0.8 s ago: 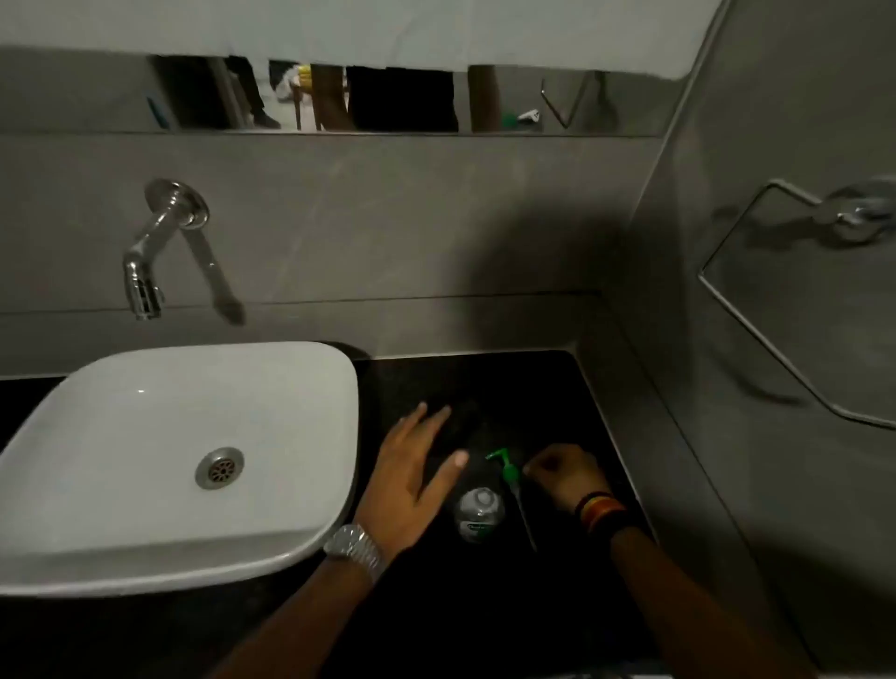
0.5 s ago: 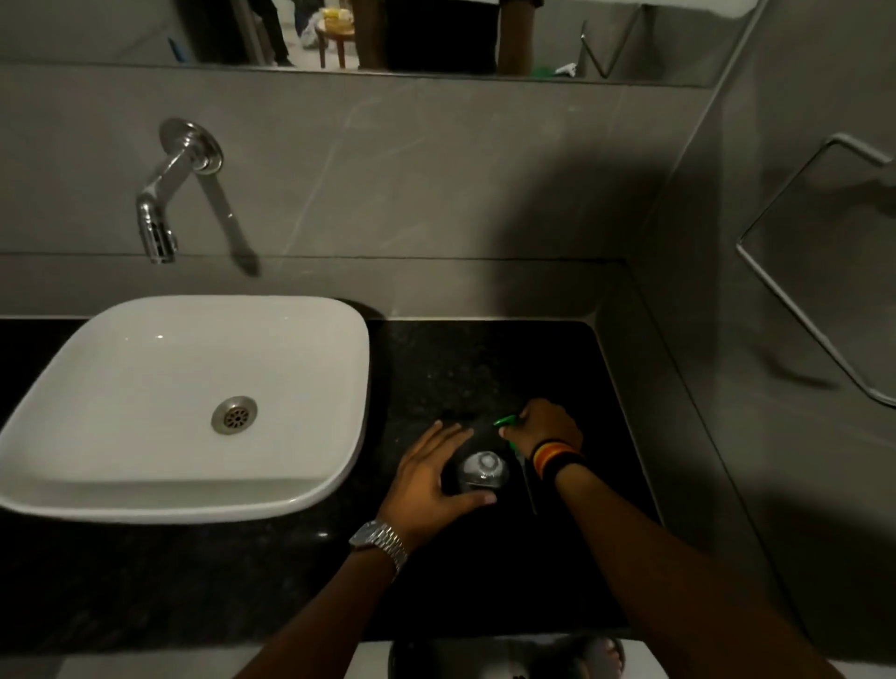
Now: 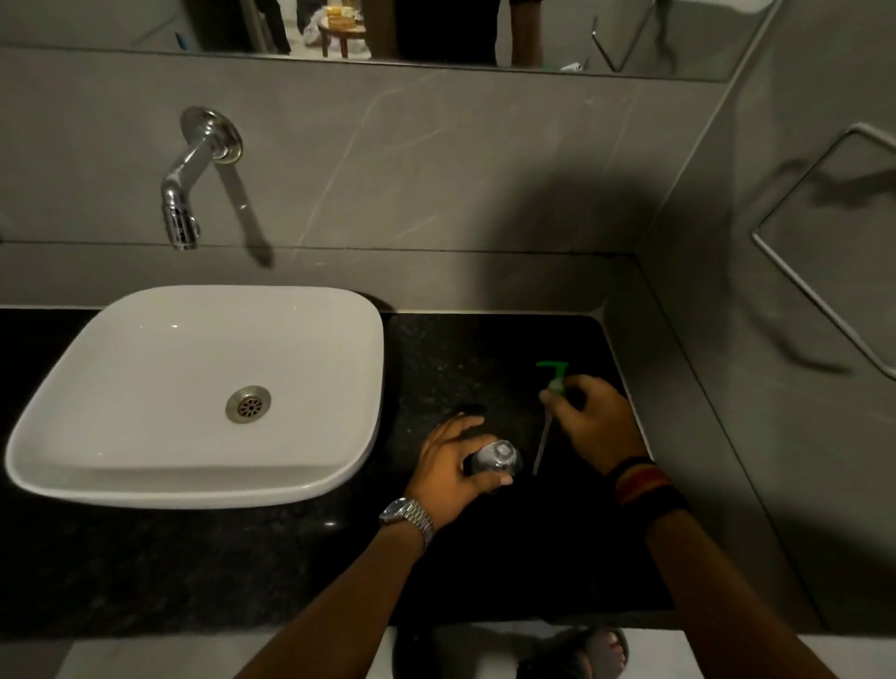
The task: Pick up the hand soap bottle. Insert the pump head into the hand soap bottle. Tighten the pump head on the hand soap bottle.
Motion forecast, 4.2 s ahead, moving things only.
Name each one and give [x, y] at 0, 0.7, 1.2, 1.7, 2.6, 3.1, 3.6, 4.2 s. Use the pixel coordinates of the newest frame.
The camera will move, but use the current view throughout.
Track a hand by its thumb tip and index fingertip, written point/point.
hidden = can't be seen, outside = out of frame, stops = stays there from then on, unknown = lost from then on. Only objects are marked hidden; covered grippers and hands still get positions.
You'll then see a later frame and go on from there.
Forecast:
green pump head with tube: [556, 379] [549, 402] [512, 440] [510, 436] [510, 436] [506, 440] [519, 436] [512, 443]
right hand: [545, 395]/[555, 393] [540, 418]/[544, 402] [506, 462]/[501, 445] [505, 450]/[516, 436] [511, 461]/[518, 440] [498, 458]/[516, 445] [493, 454]/[520, 437] [501, 459]/[509, 440]

